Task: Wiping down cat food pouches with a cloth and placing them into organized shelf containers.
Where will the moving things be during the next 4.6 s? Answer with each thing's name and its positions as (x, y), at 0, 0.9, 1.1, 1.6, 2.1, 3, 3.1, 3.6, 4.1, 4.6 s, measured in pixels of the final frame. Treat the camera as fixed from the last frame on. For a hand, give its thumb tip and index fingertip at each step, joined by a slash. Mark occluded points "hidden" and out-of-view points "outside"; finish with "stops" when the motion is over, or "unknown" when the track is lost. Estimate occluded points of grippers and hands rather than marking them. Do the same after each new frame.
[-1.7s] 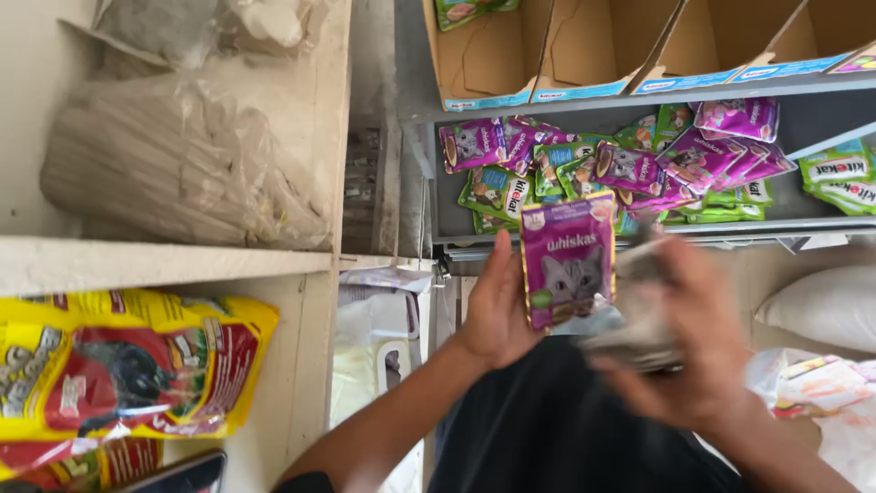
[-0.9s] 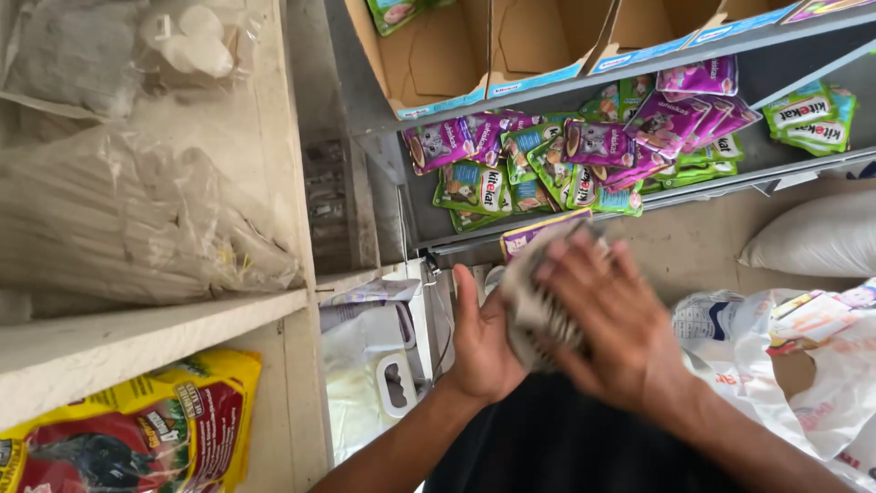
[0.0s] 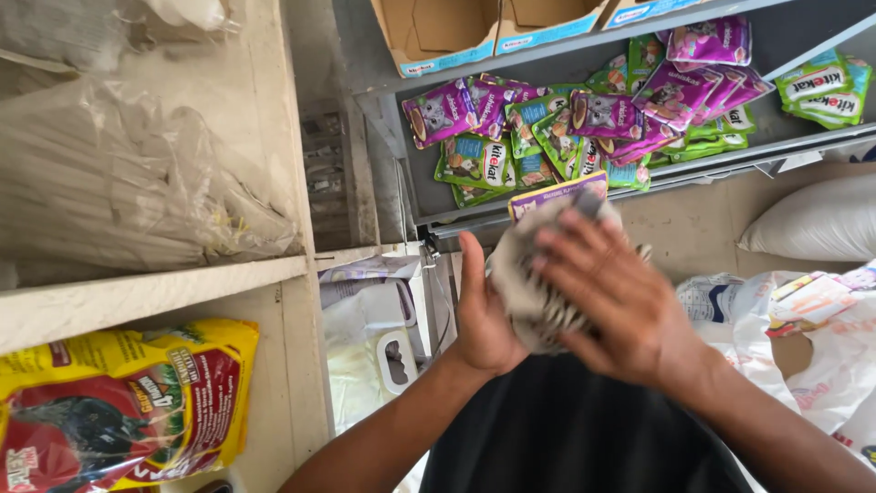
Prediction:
purple Whiskas cat food pouch: (557, 203) (556, 188) (544, 189) (550, 190) (542, 194) (527, 200) (537, 201) (501, 207) (527, 176) (524, 159)
striped gray cleaning cloth: (547, 274) (546, 277) (554, 254) (542, 272) (544, 240) (555, 249) (543, 275) (539, 243) (525, 254) (541, 251)
left hand: (461, 239)/(561, 207) (449, 229)/(552, 211) (453, 229)/(553, 202) (454, 229)/(551, 217) (469, 228)/(547, 200) (448, 224)/(548, 202) (448, 223)/(541, 203) (448, 225)/(537, 201) (457, 224)/(538, 189) (428, 215)/(501, 195)
right hand: (549, 324)/(537, 260) (537, 338)/(522, 267) (546, 294)/(558, 219) (542, 334)/(521, 263) (537, 300)/(528, 223) (549, 298)/(553, 222) (543, 342)/(520, 269) (532, 271)/(537, 195) (527, 305)/(506, 238) (698, 268)/(679, 253)

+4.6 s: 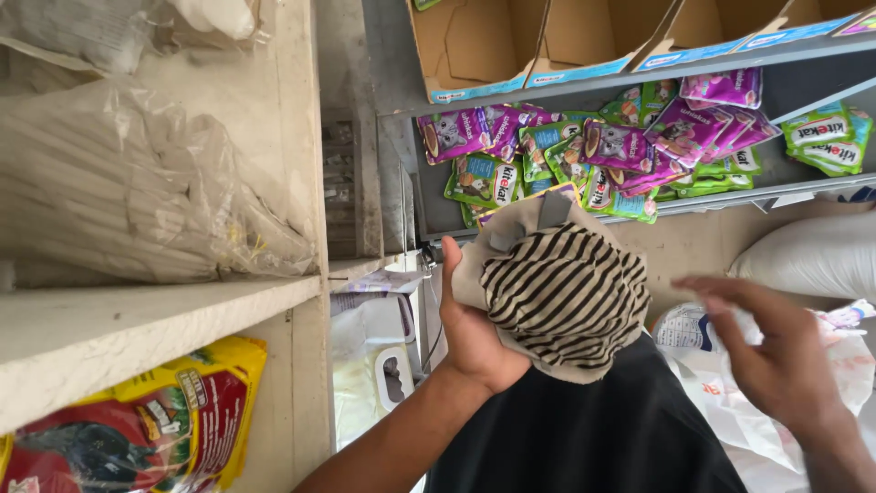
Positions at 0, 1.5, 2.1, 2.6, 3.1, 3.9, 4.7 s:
striped gray cleaning cloth: (558, 288) (553, 284) (545, 286) (540, 265) (551, 262) (552, 289) (543, 281)
left hand: (446, 241)/(522, 228) (451, 242)/(525, 222) (462, 257)/(549, 231) (446, 253)/(540, 229) (459, 254)/(556, 241) (444, 253)/(541, 237) (455, 250)/(544, 233)
right hand: (706, 309)/(687, 292) (697, 341)/(689, 324) (530, 357)/(516, 287) (522, 320)/(531, 238) (542, 299)/(540, 224) (546, 334)/(534, 254) (532, 344)/(512, 273)

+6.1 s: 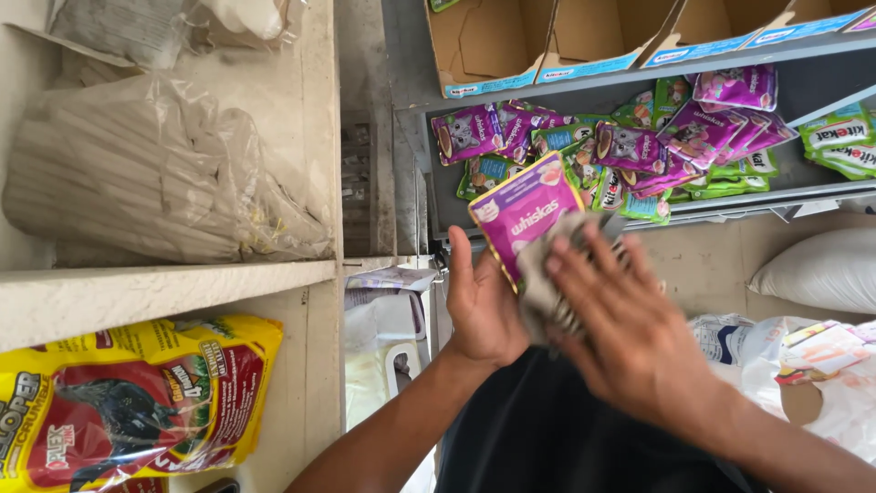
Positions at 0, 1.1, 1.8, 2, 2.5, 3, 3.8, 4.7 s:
purple Whiskas cat food pouch: (534, 222) (512, 228) (515, 227) (513, 230) (522, 227) (536, 239) (570, 201) (577, 203)
striped gray cleaning cloth: (564, 281) (562, 295) (573, 298) (578, 280) (563, 305) (632, 269) (562, 273) (572, 270)
left hand: (450, 234)/(545, 217) (424, 230)/(530, 188) (428, 230)/(529, 198) (430, 228)/(528, 196) (435, 230)/(538, 200) (441, 228)/(546, 205) (477, 237)/(573, 226) (486, 233)/(584, 223)
right hand: (552, 329)/(553, 263) (570, 344)/(552, 276) (563, 352)/(554, 285) (577, 329)/(563, 265) (572, 362)/(541, 300) (629, 302)/(627, 243) (541, 325)/(539, 258) (550, 323)/(547, 258)

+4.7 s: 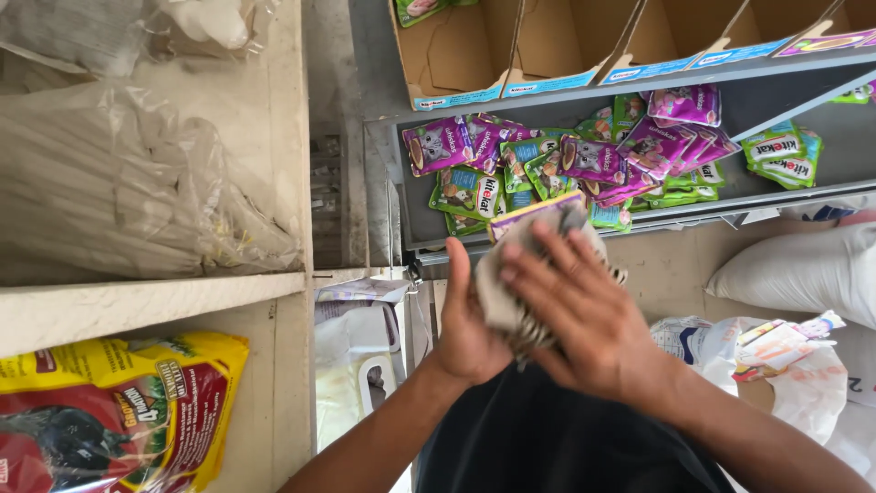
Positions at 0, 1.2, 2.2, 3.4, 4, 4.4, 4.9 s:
purple Whiskas cat food pouch: (537, 214) (536, 220) (517, 274) (512, 249) (512, 253) (533, 229) (515, 235)
striped gray cleaning cloth: (534, 281) (520, 297) (554, 278) (545, 290) (543, 285) (533, 316) (534, 301)
left hand: (449, 246)/(544, 233) (455, 252)/(535, 242) (465, 256)/(566, 228) (470, 262)/(552, 233) (470, 264)/(552, 239) (464, 267)/(546, 253) (453, 263)/(533, 234)
right hand: (514, 333)/(508, 269) (517, 347)/(500, 280) (550, 300)/(552, 224) (543, 311)/(544, 236) (538, 311)/(538, 235) (528, 362)/(514, 277) (535, 328)/(529, 253)

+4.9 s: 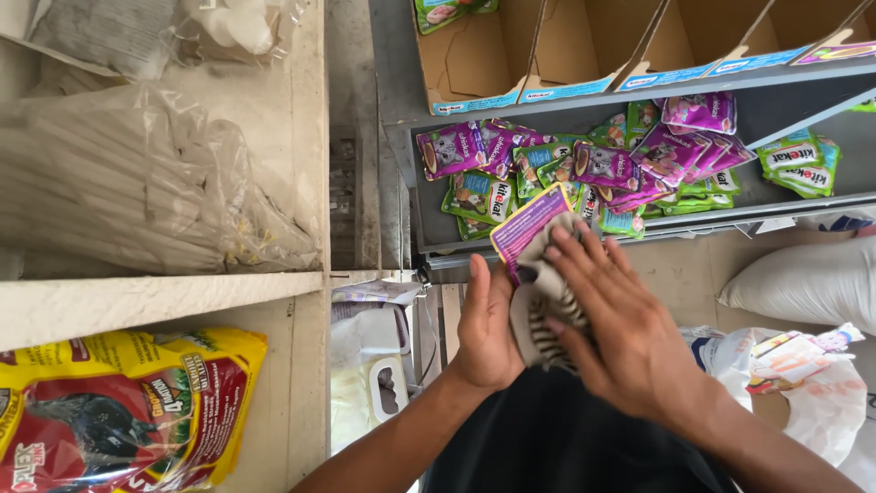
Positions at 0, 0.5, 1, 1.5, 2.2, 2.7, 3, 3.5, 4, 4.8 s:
purple Whiskas cat food pouch: (534, 233) (537, 229) (536, 238) (526, 246) (510, 235) (509, 237) (522, 242) (541, 243) (559, 216) (552, 228)
striped gray cleaning cloth: (553, 299) (553, 304) (557, 315) (565, 296) (539, 337) (554, 299) (589, 286) (561, 278) (559, 282) (561, 301)
left hand: (472, 259)/(553, 232) (502, 262)/(565, 250) (492, 252)/(543, 237) (479, 244)/(540, 226) (450, 239)/(504, 207) (460, 235)/(518, 209) (470, 233)/(525, 212) (452, 234)/(558, 224) (476, 242)/(569, 233) (467, 244)/(564, 232)
right hand: (553, 325)/(549, 250) (557, 345)/(538, 272) (555, 387)/(520, 315) (570, 343)/(565, 274) (546, 396)/(521, 323) (558, 345)/(548, 279) (599, 329)/(587, 267) (558, 318)/(554, 254) (552, 326)/(543, 252) (555, 347)/(550, 269)

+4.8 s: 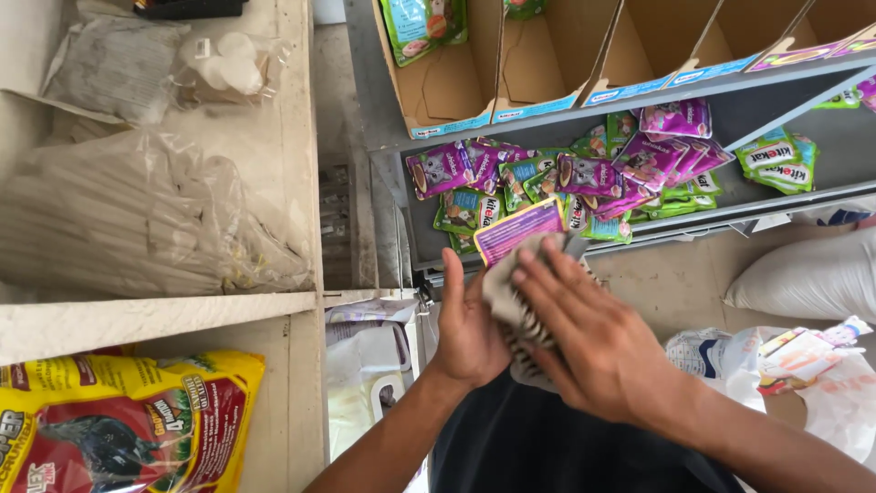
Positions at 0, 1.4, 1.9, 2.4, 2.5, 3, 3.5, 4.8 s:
purple Whiskas cat food pouch: (523, 236) (500, 225) (578, 286) (589, 333) (600, 332) (752, 258) outside outside
striped gray cleaning cloth: (534, 304) (526, 290) (636, 305) (648, 356) (651, 354) (731, 312) outside outside
left hand: (445, 256)/(534, 239) (431, 251)/(511, 208) (530, 266)/(522, 224) (605, 307)/(597, 282) (628, 310)/(617, 290) (754, 252)/(746, 235) outside outside
right hand: (532, 348)/(520, 274) (506, 309)/(517, 217) (610, 290)/(603, 287) (621, 347)/(600, 323) (625, 345)/(620, 341) (709, 302)/(707, 296) outside (862, 143)/outside

